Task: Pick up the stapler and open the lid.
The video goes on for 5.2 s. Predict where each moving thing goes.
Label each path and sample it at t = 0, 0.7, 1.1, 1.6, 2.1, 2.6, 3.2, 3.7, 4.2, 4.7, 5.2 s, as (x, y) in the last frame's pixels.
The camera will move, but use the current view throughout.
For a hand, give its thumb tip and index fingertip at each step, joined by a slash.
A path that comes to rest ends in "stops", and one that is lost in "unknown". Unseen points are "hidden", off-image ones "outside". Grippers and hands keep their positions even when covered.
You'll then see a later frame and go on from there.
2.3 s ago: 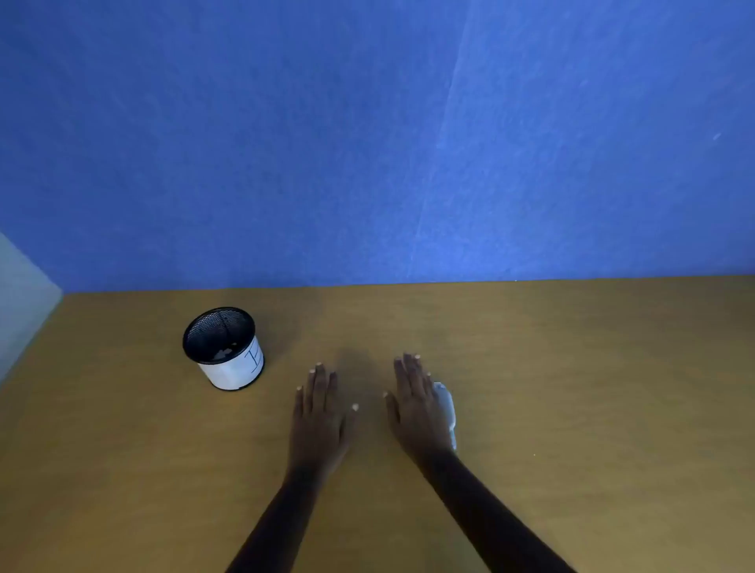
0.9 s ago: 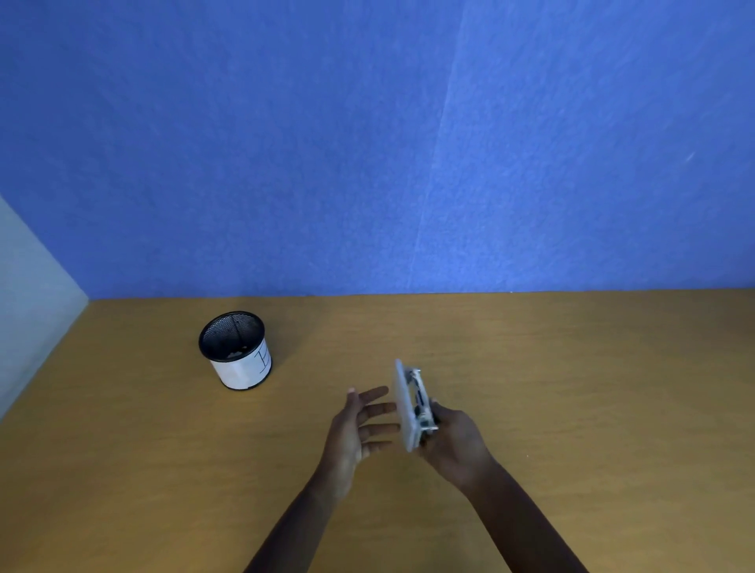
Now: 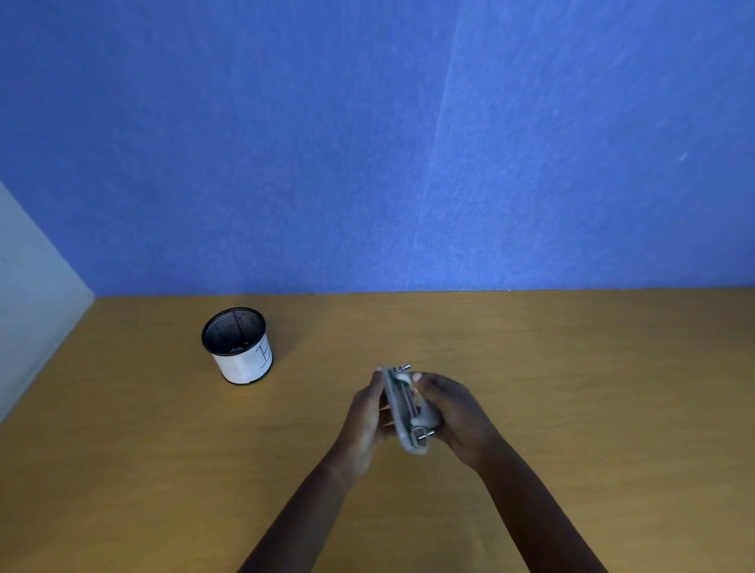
grey hole punch (stapler) body: (409, 409) (387, 407) (384, 405) (361, 385) (369, 383) (382, 401) (391, 401) (400, 373) (395, 368) (382, 388) (381, 389)
clear plastic tray lid: (396, 412) hidden hidden hidden hidden hidden hidden hidden (375, 373) (366, 394) (365, 397)
left hand: (386, 365)/(417, 382) (363, 361)/(400, 376) (365, 360)/(396, 379) (333, 353)/(376, 361) (339, 350)/(380, 356) (355, 362)/(391, 378) (364, 364)/(390, 379) (383, 384)/(402, 373) (371, 382)/(393, 377) (355, 364)/(390, 358) (353, 369)/(389, 362)
right hand: (411, 375)/(396, 381) (403, 362)/(389, 378) (401, 357)/(387, 372) (392, 388)/(377, 388) (397, 399)/(381, 400) (381, 387)/(374, 388) (390, 388)/(385, 393) (403, 361)/(394, 370) (402, 355)/(390, 361) (387, 371)/(382, 381) (393, 367)/(391, 360)

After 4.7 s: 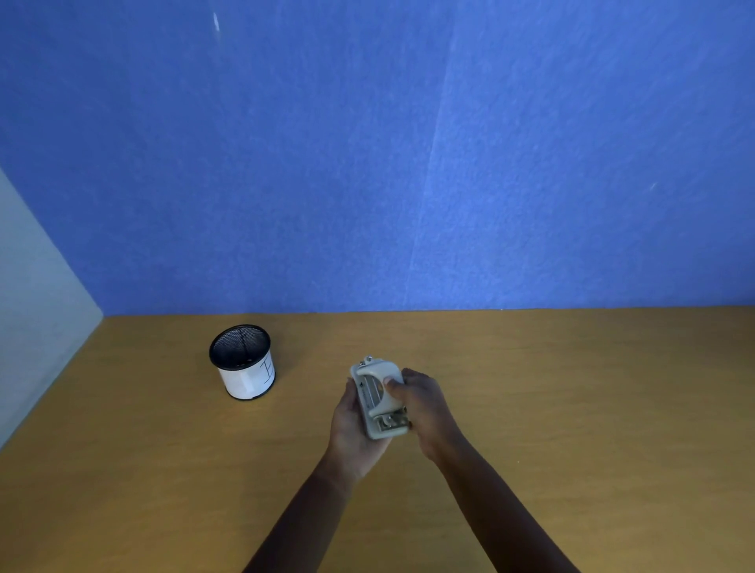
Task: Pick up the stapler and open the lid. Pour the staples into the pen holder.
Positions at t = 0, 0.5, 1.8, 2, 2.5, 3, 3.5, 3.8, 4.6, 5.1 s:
grey hole punch (stapler) body: (381, 398) (380, 400) (434, 375) (436, 375) (434, 405) (435, 413) stops
clear plastic tray lid: (366, 405) (365, 408) (390, 388) (386, 391) (369, 394) (368, 394) (366, 393) (367, 391) (358, 383) (337, 379)
bunch of white paper bits: hidden hidden (393, 381) (388, 385) (371, 388) (370, 388) (369, 387) (370, 385) (360, 376) (340, 373)
left hand: (355, 377)/(389, 371) (354, 382)/(388, 375) (367, 362)/(407, 360) (363, 366)/(398, 365) (345, 373)/(381, 371) (346, 371)/(381, 370) (345, 373)/(379, 372) (347, 371)/(379, 369) (334, 367)/(364, 369) (283, 388)/(233, 392)
right hand: (386, 383)/(381, 393) (392, 378)/(390, 373) (434, 379)/(413, 368) (433, 370)/(410, 361) (440, 381)/(429, 390) (443, 391)/(440, 391) (443, 398)/(440, 399) (447, 392)/(451, 390) (377, 375)/(345, 386) (348, 371)/(325, 387)

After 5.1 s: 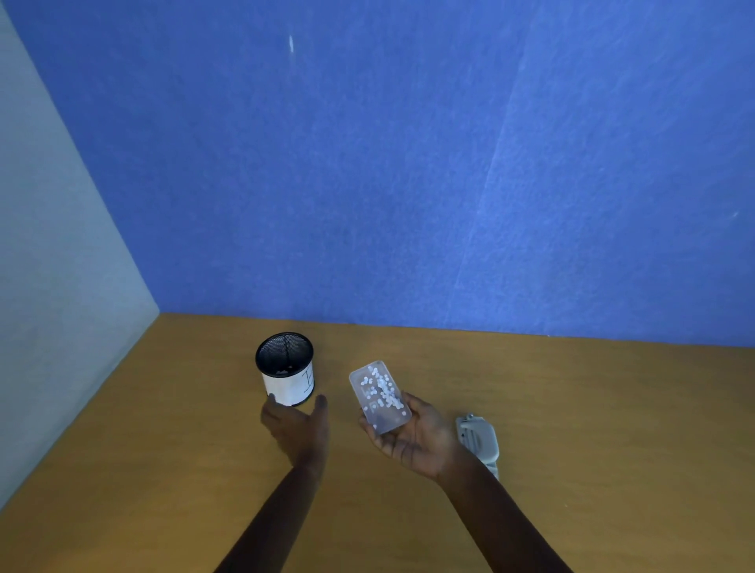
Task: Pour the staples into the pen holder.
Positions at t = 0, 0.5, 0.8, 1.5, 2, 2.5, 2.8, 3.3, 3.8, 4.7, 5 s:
clear plastic tray lid: (380, 397) (338, 374) (321, 355) (298, 347) (278, 348) (289, 351) (275, 358) (270, 351) (284, 354) (301, 343) (303, 342)
bunch of white paper bits: (382, 391) (340, 369) (321, 350) (293, 350) (283, 368) stops
left hand: (323, 400)/(274, 398) (310, 383)/(247, 366) (307, 379)/(251, 360) (311, 375)/(264, 353) (308, 375)/(261, 355) (309, 374)/(260, 355) (310, 376)/(264, 355) (299, 371)/(259, 354) (308, 373)/(261, 355) stops
right hand: (391, 390)/(368, 405) (349, 370)/(328, 382) (333, 356)/(313, 361) (301, 331)/(301, 344) (285, 331)/(299, 341) (303, 342)/(298, 342) (276, 344)/(296, 342) (262, 352)/(280, 347) (302, 336)/(297, 326) (329, 335)/(326, 328) (330, 339)/(329, 330)

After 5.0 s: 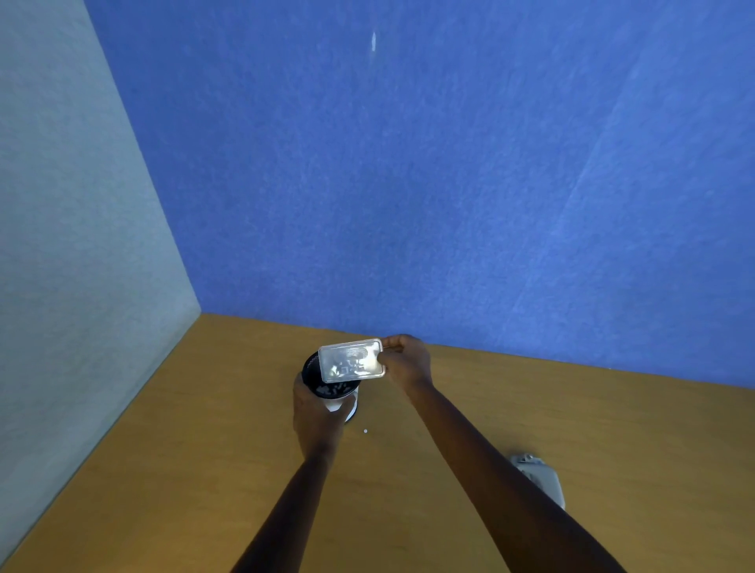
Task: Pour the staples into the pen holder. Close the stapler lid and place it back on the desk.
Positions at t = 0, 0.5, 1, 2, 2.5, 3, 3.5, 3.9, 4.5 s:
clear plastic tray lid: (352, 360) (420, 390) (446, 441) stops
right hand: (381, 361)/(379, 349) (428, 424)/(426, 411) (449, 472)/(454, 465) (379, 432)/(371, 426) (377, 431)/(374, 434) (374, 431)/(374, 424) (375, 429)/(376, 429) (374, 429)/(373, 432) (373, 433)/(369, 430)

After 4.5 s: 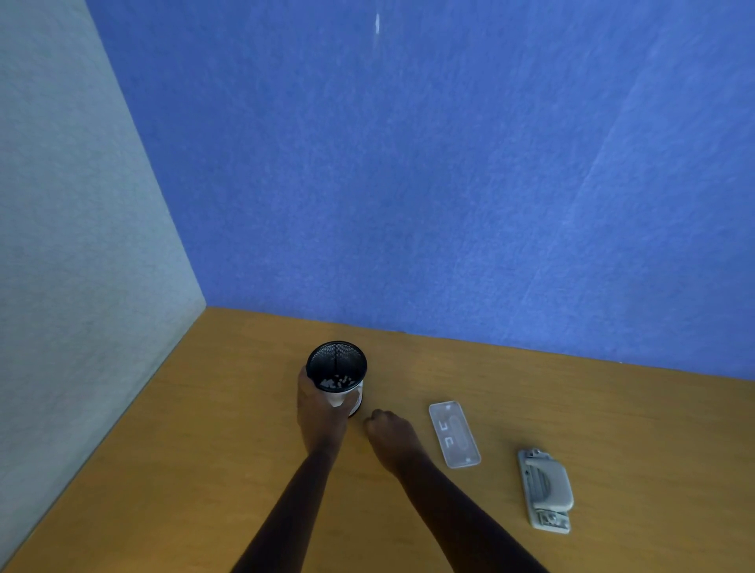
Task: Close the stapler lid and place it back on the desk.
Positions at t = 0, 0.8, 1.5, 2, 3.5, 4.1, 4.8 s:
grey hole punch (stapler) body: (546, 490) (546, 490) (546, 490) (546, 490) (543, 488) (472, 460) (461, 465)
clear plastic tray lid: (454, 435) (454, 435) (454, 435) (452, 435) (457, 460) (462, 466) (456, 478)
left hand: (359, 391)/(312, 364) (358, 391)/(309, 364) (359, 391)/(309, 363) (351, 426)/(304, 404) (420, 423)/(458, 431) (446, 424)/(486, 434) (440, 417)/(474, 427)
right hand: (378, 426)/(375, 424) (381, 405)/(382, 403) (356, 359)/(361, 359) (470, 429)/(473, 421) (557, 475)/(553, 468) (492, 446)/(477, 440) (477, 458)/(467, 452)

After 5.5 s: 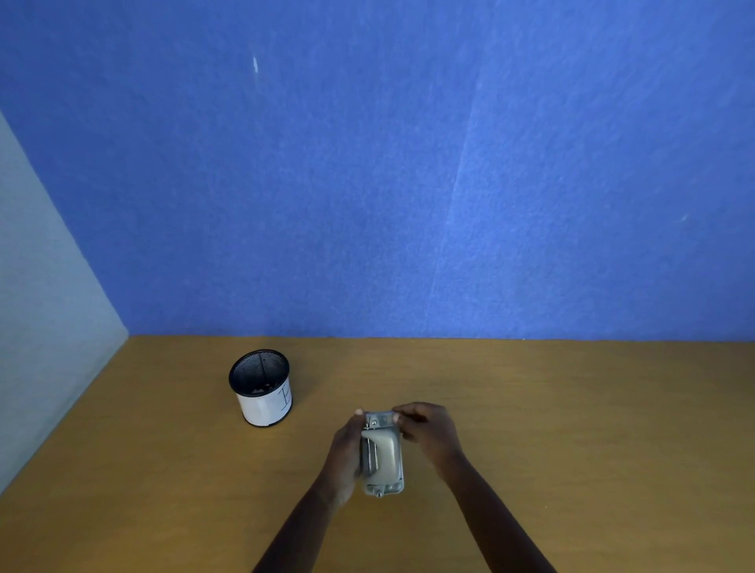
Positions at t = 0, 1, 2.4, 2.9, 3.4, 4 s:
grey hole punch (stapler) body: (382, 454) (384, 458) (401, 429) (398, 431) (400, 447) (453, 441)
left hand: (363, 410)/(390, 425) (364, 415)/(385, 431) (397, 443)/(407, 436) (385, 454)/(396, 443) (382, 447)/(393, 458) (368, 450)/(368, 433)
right hand: (398, 418)/(394, 414) (400, 423)/(393, 421) (402, 429)/(400, 426) (398, 431)/(395, 426) (405, 448)/(401, 447) (455, 443)/(463, 445)

